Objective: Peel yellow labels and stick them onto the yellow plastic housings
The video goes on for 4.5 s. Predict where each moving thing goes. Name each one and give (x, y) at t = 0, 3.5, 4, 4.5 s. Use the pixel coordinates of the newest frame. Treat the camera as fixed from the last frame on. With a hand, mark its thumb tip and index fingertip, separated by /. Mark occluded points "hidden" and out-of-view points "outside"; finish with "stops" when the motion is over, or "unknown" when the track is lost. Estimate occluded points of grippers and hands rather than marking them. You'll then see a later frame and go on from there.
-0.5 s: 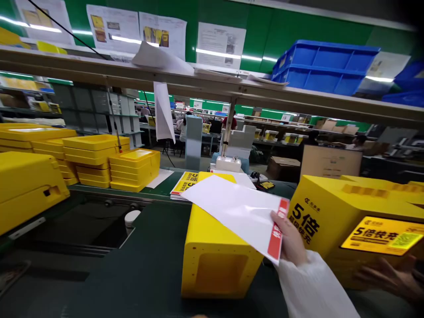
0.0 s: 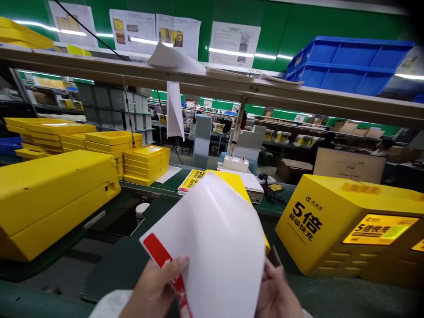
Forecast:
white backing sheet with red strip: (212, 247) (238, 176) stops
label backing sheet with red strip: (193, 180) (197, 183) (185, 158) (187, 154)
yellow printed label: (191, 184) (196, 187) (192, 160) (222, 152)
yellow printed label: (197, 175) (200, 174) (175, 152) (160, 146)
left hand: (185, 253)/(180, 230) (190, 175)/(187, 176) (181, 161)/(182, 159) unknown

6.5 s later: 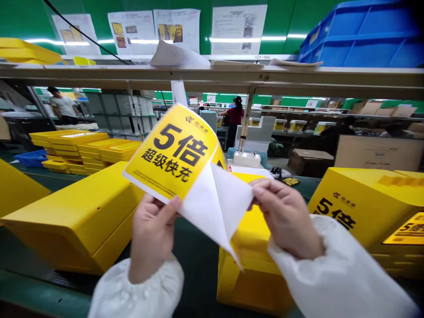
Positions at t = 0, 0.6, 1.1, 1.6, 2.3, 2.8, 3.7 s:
label backing sheet with red strip: (189, 181) (199, 256) stops
yellow printed label: (229, 199) (371, 178) (280, 157) (267, 159) (261, 188) stops
yellow printed label: (174, 152) (175, 220) stops
left hand: (185, 195)/(177, 185) (165, 210)/(160, 207) (256, 169)/(253, 171) (246, 182)/(236, 178) (244, 197)/(232, 201) (245, 200)/(232, 204) (245, 202)/(234, 205)
right hand: (251, 190)/(250, 198) outside (304, 184)/(311, 177) (290, 190)/(293, 184) (284, 203)/(293, 212) (284, 208)/(293, 216) (282, 207)/(293, 216)

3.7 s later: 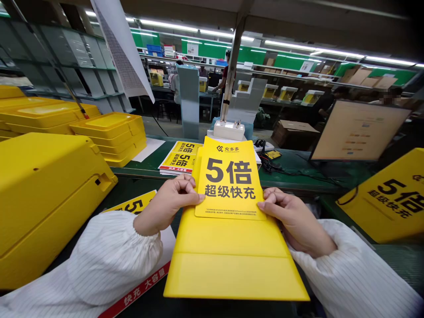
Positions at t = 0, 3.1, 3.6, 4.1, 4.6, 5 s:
yellow plastic housing: (233, 238) hidden (256, 235) stops
label backing sheet with red strip: (146, 261) (146, 261) (136, 243) (65, 317) hidden hidden
yellow printed label: (134, 205) (134, 205) (150, 221) (162, 175) (127, 208) (140, 215)

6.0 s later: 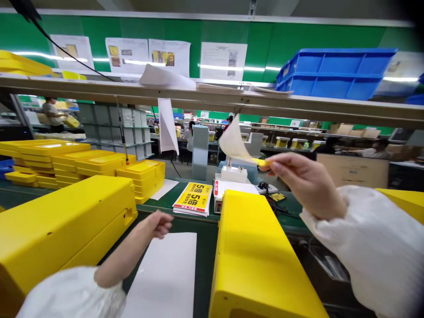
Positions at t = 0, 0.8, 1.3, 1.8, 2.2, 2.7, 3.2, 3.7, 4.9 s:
yellow plastic housing: (258, 256) (258, 256) (258, 256) (258, 256) (258, 256) (258, 256) (258, 256) (258, 256) (279, 279)
yellow printed label: (237, 144) (263, 176) (259, 205) (256, 215) (256, 215) (255, 216) (256, 215) (252, 216) hidden
left hand: (160, 215)/(168, 222) (245, 201)/(234, 196) (242, 213)/(230, 217) (243, 223)/(231, 225) (243, 223)/(231, 226) (244, 225)/(231, 227) (242, 226)/(230, 228) (227, 215)/(222, 218) (230, 199)/(224, 198)
right hand: (271, 169)/(265, 167) (289, 211)/(292, 213) (282, 227)/(292, 238) (281, 234)/(294, 244) (281, 235)/(294, 244) (280, 234)/(292, 244) (278, 236)/(293, 247) (252, 252)/(233, 231) outside/(318, 298)

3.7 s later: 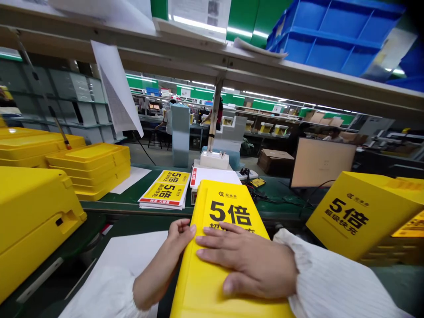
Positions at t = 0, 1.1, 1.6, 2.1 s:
yellow plastic housing: (229, 252) (256, 302) (252, 284) (215, 280)
label backing sheet with red strip: (129, 263) (129, 263) outside (120, 155)
left hand: (195, 222)/(190, 222) (202, 195)/(196, 194) (95, 286)/(88, 280) (105, 154)/(99, 140)
right hand: (223, 288)/(200, 250) outside/(299, 308) outside/(297, 280) (277, 250)/(270, 240)

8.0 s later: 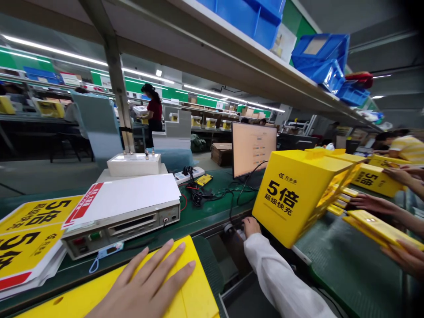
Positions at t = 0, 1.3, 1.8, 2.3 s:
yellow plastic housing: (146, 292) (146, 292) (146, 292) outside
right hand: (241, 220)/(241, 218) outside unknown

